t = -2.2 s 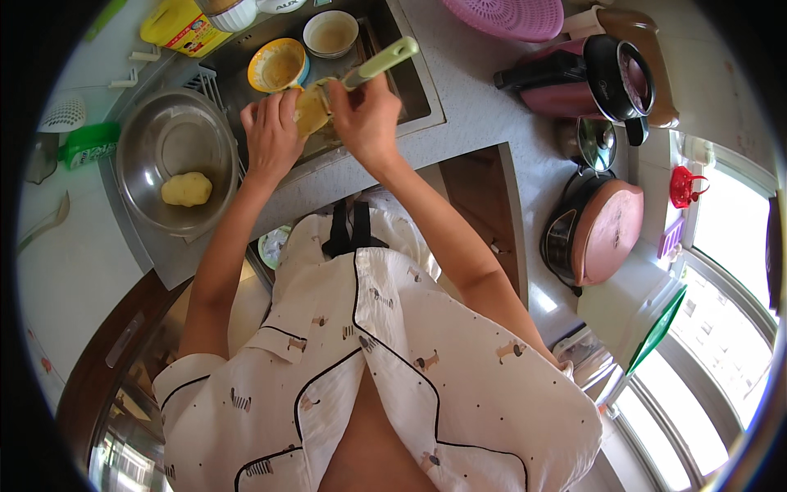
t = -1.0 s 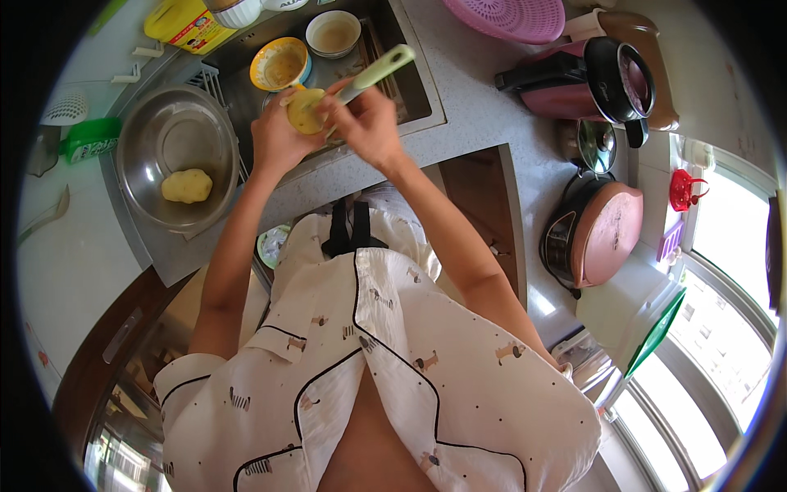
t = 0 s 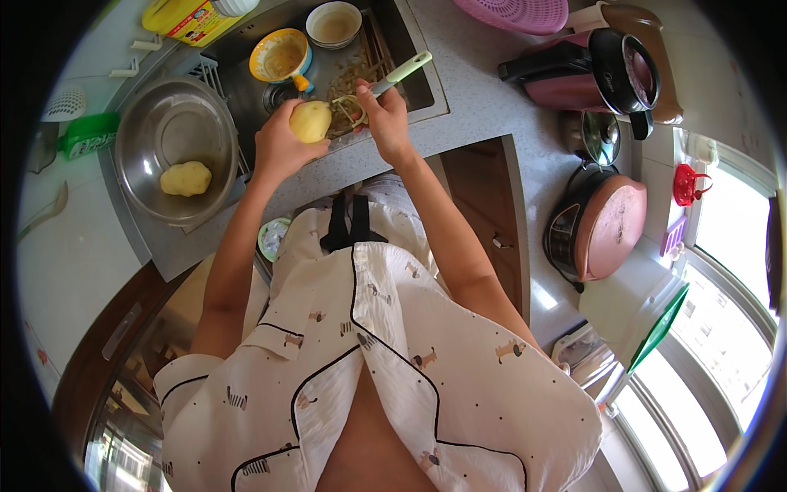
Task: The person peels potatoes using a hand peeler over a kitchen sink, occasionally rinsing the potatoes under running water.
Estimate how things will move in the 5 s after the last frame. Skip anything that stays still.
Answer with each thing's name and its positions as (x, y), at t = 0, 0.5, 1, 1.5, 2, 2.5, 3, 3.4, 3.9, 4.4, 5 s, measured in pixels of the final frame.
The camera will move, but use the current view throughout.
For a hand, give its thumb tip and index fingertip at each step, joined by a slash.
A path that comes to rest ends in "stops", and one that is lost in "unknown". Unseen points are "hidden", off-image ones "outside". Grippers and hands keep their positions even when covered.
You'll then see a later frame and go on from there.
large yellow potato: (310, 122) (302, 125) (294, 124) (304, 126) (304, 131) (304, 134) (298, 127) (302, 133) (299, 141) (298, 126) (323, 134)
light green hand peeler: (384, 84) (379, 77) (364, 95) (350, 101) (366, 80) (376, 80) (374, 82) (352, 74) (356, 85) (366, 99) (370, 80)
left hand: (324, 141)/(305, 104) (325, 136)/(304, 107) (278, 103)/(311, 102) (291, 106)/(317, 108) (297, 117)/(320, 114) (309, 137)/(324, 116) (305, 131)/(318, 106) (310, 134)/(319, 112) (301, 141)/(322, 121) (286, 107)/(312, 106) (306, 107)/(338, 108)
right hand: (360, 89)/(358, 90) (355, 80)/(355, 84) (329, 112)/(336, 103) (323, 112)/(332, 101) (334, 94)/(343, 85) (349, 95)/(358, 90) (349, 94)/(357, 91) (337, 93)/(346, 85) (327, 105)/(335, 94) (333, 112)/(341, 104) (351, 91)/(358, 84)

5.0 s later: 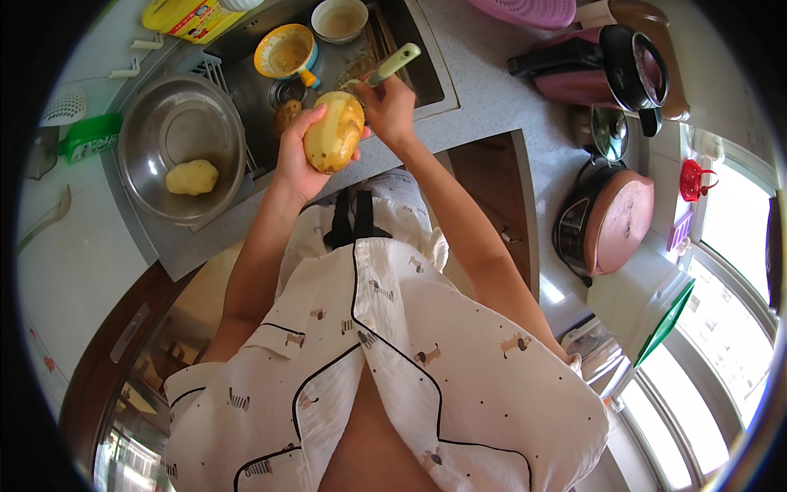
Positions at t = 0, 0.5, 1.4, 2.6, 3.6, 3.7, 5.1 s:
large yellow potato: (333, 130) (317, 128) (309, 120) (308, 124) (317, 100) (321, 103) (318, 131)
light green hand peeler: (379, 75) (363, 104) (348, 116) (356, 75) (383, 87) (385, 87) (366, 84)
left hand: (316, 104)/(347, 105) (304, 103)/(330, 106) (291, 96)/(319, 98) (293, 100)/(319, 100) (295, 104)/(303, 77) (289, 103)/(302, 76) (304, 95)/(330, 100)
right hand: (360, 87)/(366, 80) (330, 124)/(340, 109) (321, 130)/(330, 118) (340, 90)/(349, 81) (354, 90)/(356, 90) (356, 89)/(358, 88) (332, 108)/(340, 95)

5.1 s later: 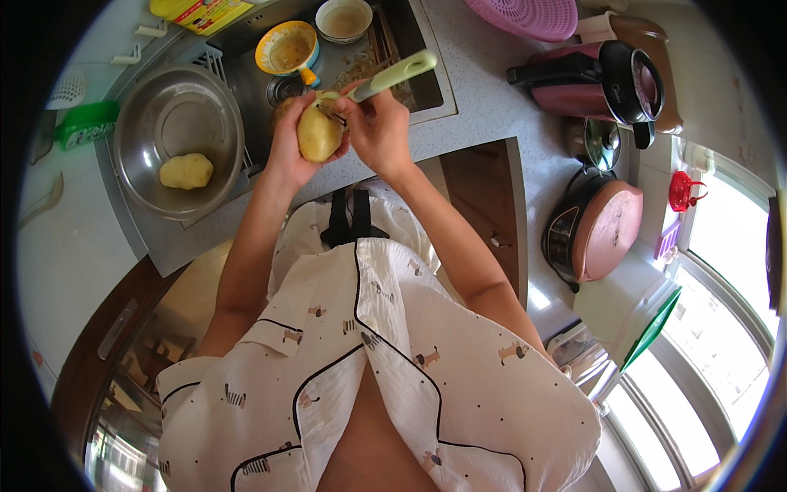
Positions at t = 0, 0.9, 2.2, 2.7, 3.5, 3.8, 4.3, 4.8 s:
large yellow potato: (320, 129) (317, 124) (306, 127) (310, 122) (315, 119) (324, 126) (310, 117) (310, 114)
light green hand peeler: (373, 85) (362, 74) (365, 71) (372, 69) (360, 66) (359, 62) (363, 69) (383, 59)
left hand: (308, 92)/(334, 99) (304, 94)/(327, 100) (299, 102)/(322, 104) (309, 110)/(324, 107) (325, 119)/(327, 104) (332, 127)/(336, 105) (305, 112)/(325, 99) (317, 125)/(334, 94)
right hand: (337, 106)/(345, 94) (349, 87)/(363, 82) (331, 93)/(339, 88) (348, 84)/(358, 77) (338, 88)/(348, 82) (352, 78)/(363, 76) (338, 84)/(341, 78) (357, 74)/(363, 71)

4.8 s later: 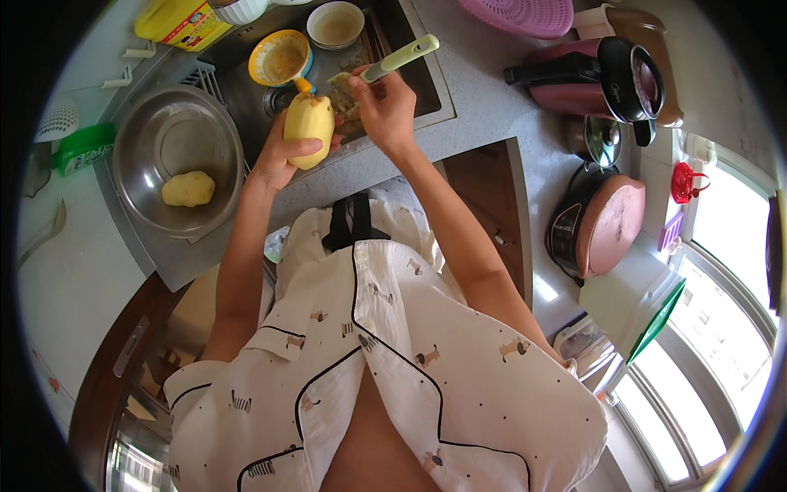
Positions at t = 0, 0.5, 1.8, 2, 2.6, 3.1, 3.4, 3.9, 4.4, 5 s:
large yellow potato: (309, 130) (305, 126) (310, 143) (312, 140) (310, 131) (307, 135) (310, 147) (314, 130) (315, 126) (307, 126)
light green hand peeler: (379, 69) (377, 77) (359, 83) (378, 81) (365, 91) (390, 75) (380, 78) (384, 88) (392, 82) (374, 74)
left hand: (316, 143)/(331, 107) (312, 142)/(322, 103) (292, 149)/(336, 122) (290, 151)/(342, 123) (308, 132)/(320, 104) (305, 135)/(314, 113) (292, 142)/(323, 121) (293, 114)/(326, 103) (337, 155)/(327, 108) (329, 143)/(306, 102)
right hand: (353, 86)/(359, 82) (347, 93)/(354, 85) (340, 99)/(346, 93) (357, 95)/(363, 89) (336, 104)/(342, 94) (364, 89)/(369, 85) (354, 92)/(359, 87) (349, 98)/(351, 96) (356, 91)/(360, 88) (353, 86)/(361, 80)

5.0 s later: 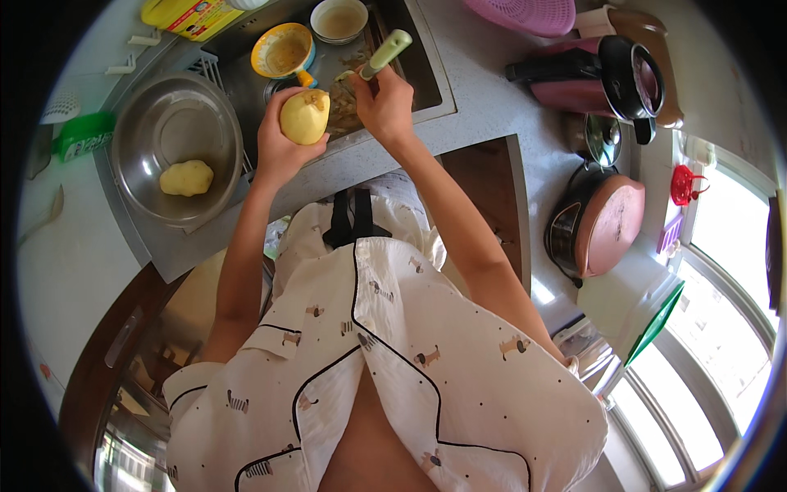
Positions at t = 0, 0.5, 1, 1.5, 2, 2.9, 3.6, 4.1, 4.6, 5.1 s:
large yellow potato: (305, 117) (300, 120) (299, 117) (303, 114) (300, 107) (297, 116) (296, 122) (297, 118) (293, 113) (287, 106)
light green hand peeler: (373, 66) (356, 67) (359, 75) (351, 78) (359, 72) (334, 64) (365, 60) (362, 68) (378, 62) (363, 101)
left hand: (326, 134)/(304, 93) (317, 131)/(299, 94) (312, 128)/(295, 91) (303, 115)/(296, 87) (304, 113)/(290, 85) (317, 134)/(289, 103) (316, 147)/(302, 107) (274, 109)/(310, 99) (269, 108)/(306, 99) (271, 105)/(297, 89)
right hand: (351, 78)/(359, 72) (339, 85)/(346, 81) (325, 87)/(334, 80) (322, 95)/(332, 87) (326, 86)/(333, 82) (321, 80)/(333, 76) (342, 77)/(353, 75) (332, 75)/(337, 70) (347, 78)/(359, 68) (349, 110)/(331, 72)

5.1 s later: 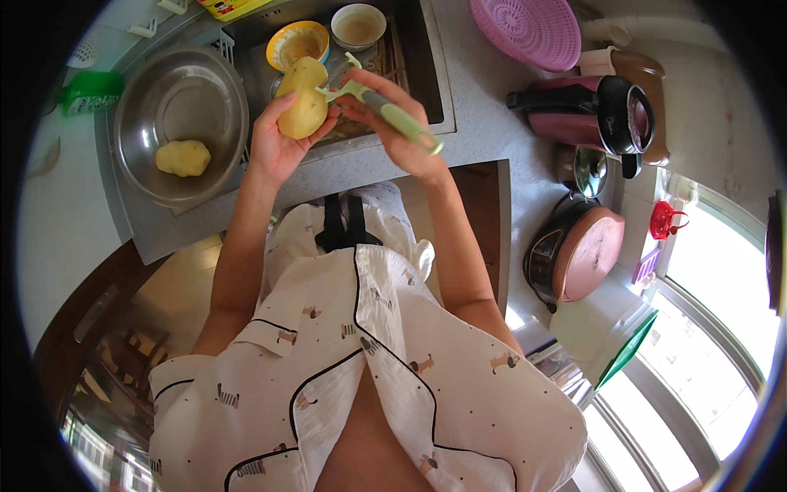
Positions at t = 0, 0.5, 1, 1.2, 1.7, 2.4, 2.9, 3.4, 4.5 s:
large yellow potato: (303, 98) (304, 89) (310, 86) (315, 88) (318, 92) (318, 97) (301, 87) (304, 88) (306, 100)
light green hand peeler: (380, 106) (344, 122) (368, 107) (384, 106) (371, 111) (373, 118) (363, 125) (366, 111) (384, 107)
left hand: (288, 94)/(314, 84) (290, 84)/(313, 75) (299, 77)/(326, 70) (304, 80)/(332, 73) (303, 82)/(332, 86) (309, 86)/(333, 88) (310, 83)/(297, 73) (291, 84)/(313, 73) (284, 81)/(319, 73)
right hand: (366, 112)/(356, 73) (365, 139)/(332, 85) (361, 93)/(372, 84) (373, 86)/(373, 79) (353, 91)/(355, 94) (352, 97)/(355, 102) (352, 89)/(351, 99) (347, 84)/(346, 85) (360, 95)/(365, 89)

